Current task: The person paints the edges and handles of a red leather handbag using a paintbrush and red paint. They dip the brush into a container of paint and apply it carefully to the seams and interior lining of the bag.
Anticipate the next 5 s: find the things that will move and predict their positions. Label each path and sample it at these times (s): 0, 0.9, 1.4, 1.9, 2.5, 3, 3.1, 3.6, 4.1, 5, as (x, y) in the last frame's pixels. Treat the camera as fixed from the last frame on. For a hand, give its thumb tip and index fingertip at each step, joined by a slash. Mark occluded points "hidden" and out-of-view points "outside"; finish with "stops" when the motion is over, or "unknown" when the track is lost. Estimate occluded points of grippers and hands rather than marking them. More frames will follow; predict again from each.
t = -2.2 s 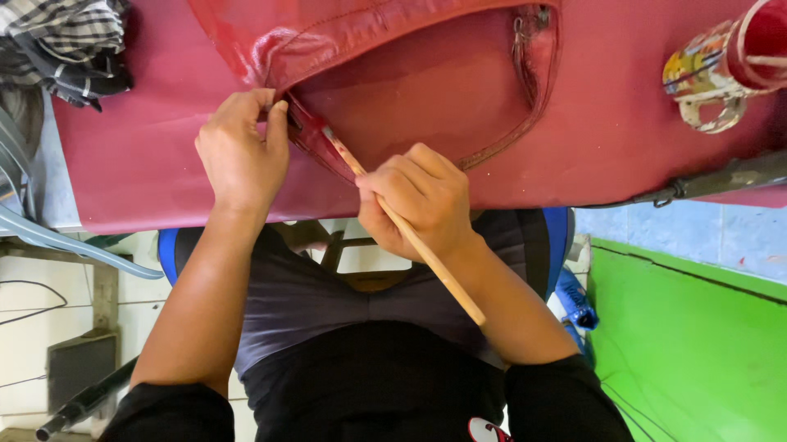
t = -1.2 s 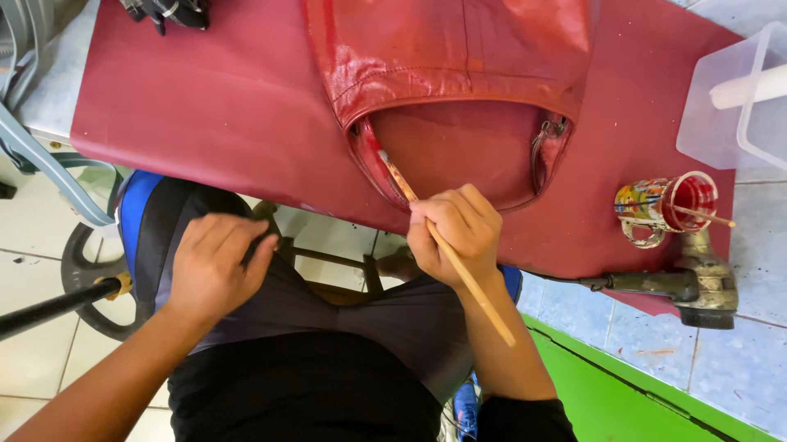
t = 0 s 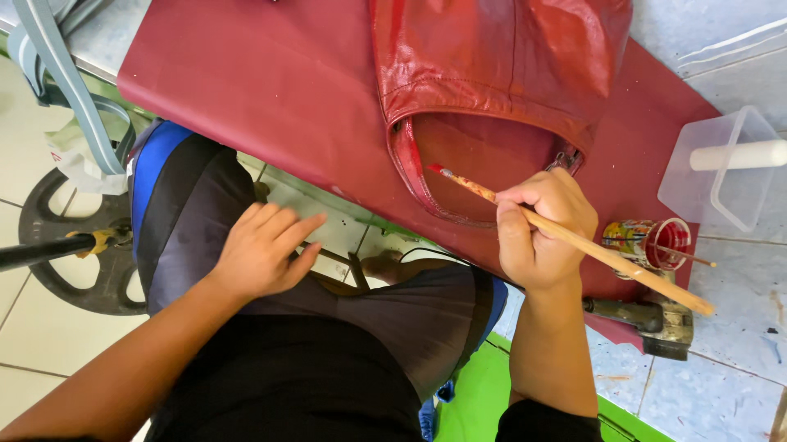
wooden paintbrush: (566, 236) (583, 269) (583, 263) (526, 182) (541, 196) (501, 204) (499, 215) (503, 207) (522, 214) (515, 180)
left hand: (320, 242)/(325, 218) (384, 186)/(401, 145) (385, 192)/(403, 156) (275, 269)/(280, 251) (237, 278)/(237, 266) stops
right hand: (503, 196)/(498, 202) (530, 218)/(526, 221) (528, 215)/(523, 218) (480, 160)/(478, 167) (478, 166)/(479, 184) (463, 170)/(463, 179) (457, 180)/(456, 192) (466, 172)/(463, 181) (473, 176)/(471, 187) (454, 155)/(459, 170)

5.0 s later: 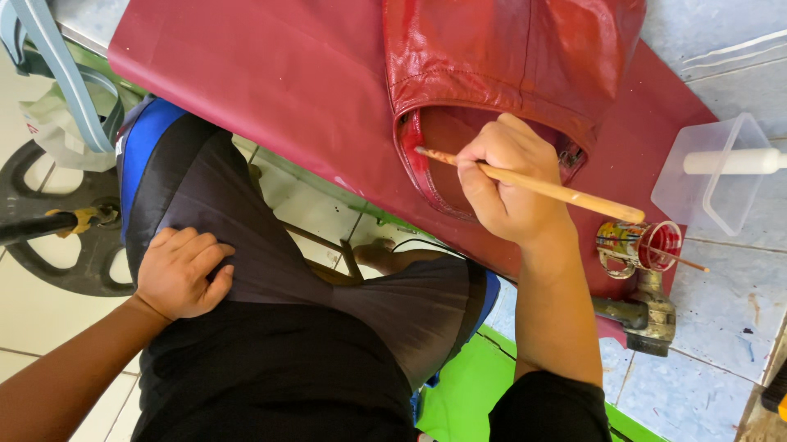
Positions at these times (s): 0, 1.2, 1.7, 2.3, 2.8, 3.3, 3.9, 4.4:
wooden paintbrush: (526, 183) (505, 220) (502, 218) (552, 239) (558, 257) (434, 282) (414, 320) (399, 297)
left hand: (229, 263)/(228, 253) (231, 263)/(229, 254) (231, 262)/(230, 254) (230, 263)/(229, 255) (231, 264)/(231, 254) (233, 265)/(231, 254) (380, 275)/(384, 271) (366, 269)/(367, 265)
right hand: (465, 154)/(469, 169) (470, 181)/(464, 189) (468, 177)/(467, 187) (488, 191)/(492, 212) (494, 200)/(491, 215) (436, 235)/(429, 248) (407, 293)/(400, 276) (398, 271)/(397, 268)

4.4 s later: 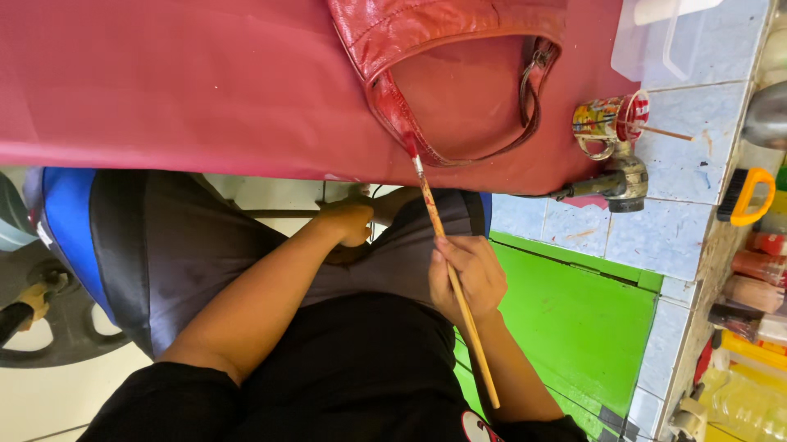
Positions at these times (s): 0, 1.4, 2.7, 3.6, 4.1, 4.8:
wooden paintbrush: (451, 273) (646, 275) (715, 222) (673, 169) stops
red leather handbag: (453, 25) (453, 25) outside outside outside outside
left hand: (368, 231)/(366, 225) (475, 189)/(463, 169) (389, 117)/(390, 126) (401, 128)/(407, 136) (423, 133)/(431, 143) (381, 107)/(377, 122)
right hand: (438, 247)/(434, 243) (650, 292)/(648, 289) (710, 191)/(706, 193) (569, 159)/(567, 158) (527, 93)/(516, 91) (532, 98)/(526, 85)

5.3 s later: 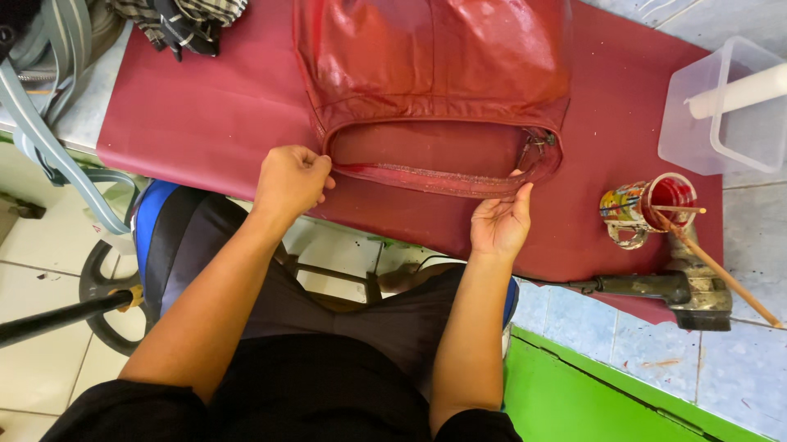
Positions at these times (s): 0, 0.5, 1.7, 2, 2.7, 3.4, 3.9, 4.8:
wooden paintbrush: (716, 266) (716, 266) (716, 266) (716, 266) (716, 266) (716, 266) (716, 266) (661, 282)
red leather handbag: (433, 74) (436, 72) (457, 81) (454, 82) (454, 89) (449, 96) (443, 85) (443, 85)
left hand: (326, 162)/(330, 174) (325, 146)/(334, 156) (390, 178)/(385, 192) (385, 186)/(390, 187) (465, 312)/(481, 273) (470, 277)/(488, 229) (473, 250)/(489, 229) (475, 256)/(490, 229)
right hand: (530, 188)/(522, 175) (515, 194)/(512, 188) (563, 178)/(562, 189) (557, 178)/(559, 189) (538, 178)/(544, 188) (560, 202)/(547, 210) (670, 313)/(699, 327) (661, 261)/(666, 252)

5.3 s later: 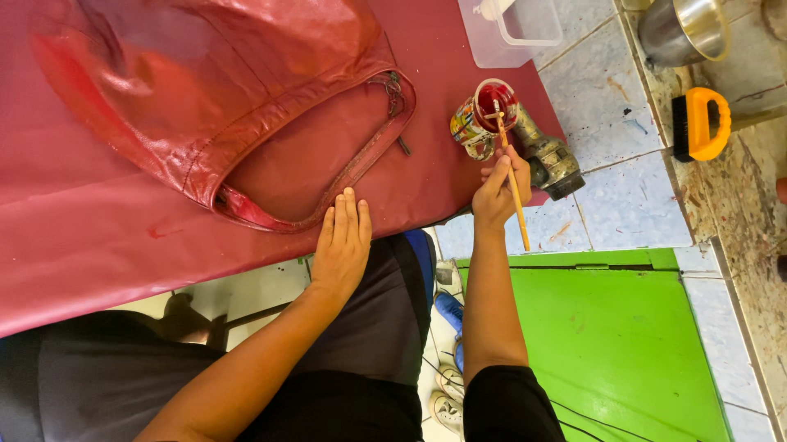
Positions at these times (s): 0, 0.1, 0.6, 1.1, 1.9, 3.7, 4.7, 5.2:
wooden paintbrush: (512, 177) (510, 176) (520, 179) (527, 187) (371, 312) (290, 319) (291, 316) (278, 316)
left hand: (363, 228)/(362, 202) (363, 228)/(362, 202) (361, 228)/(361, 202) (359, 226)/(362, 201) (361, 229)/(363, 203) (377, 234)/(379, 201) (334, 244)/(342, 205) (324, 251)/(335, 207)
right hand: (509, 159)/(508, 147) (507, 159)/(507, 147) (516, 163)/(517, 151) (524, 166)/(522, 158) (351, 286)/(347, 283) (265, 289)/(265, 284) (265, 285)/(263, 282) (256, 285)/(254, 280)

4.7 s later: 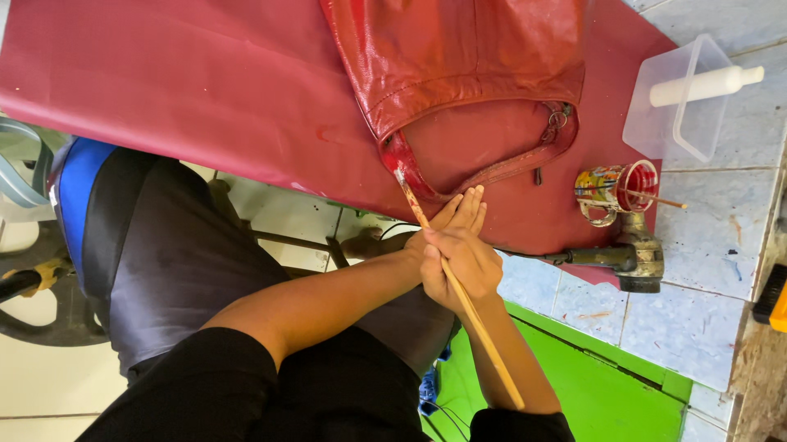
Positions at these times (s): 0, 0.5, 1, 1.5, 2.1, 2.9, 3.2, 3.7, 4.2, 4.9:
wooden paintbrush: (456, 286) (453, 282) (444, 273) (465, 260) (454, 266) (453, 270) (453, 278) (450, 319) (439, 281) (456, 271)
left hand: (444, 227)/(464, 197) (440, 230)/(465, 196) (439, 230)/(467, 194) (467, 231)/(488, 204) (465, 235)/(485, 212) (467, 234)/(487, 212) (466, 233)/(485, 212) (473, 226)/(486, 206) (446, 226)/(468, 194) (423, 230)/(459, 191)
right hand: (430, 243)/(423, 238) (430, 241)/(423, 233) (425, 236)/(419, 230) (460, 237)/(456, 229) (444, 235)/(438, 226) (438, 241)/(433, 233) (432, 242)/(425, 235) (423, 261)/(420, 255) (419, 235)/(422, 224) (416, 222)/(415, 219)

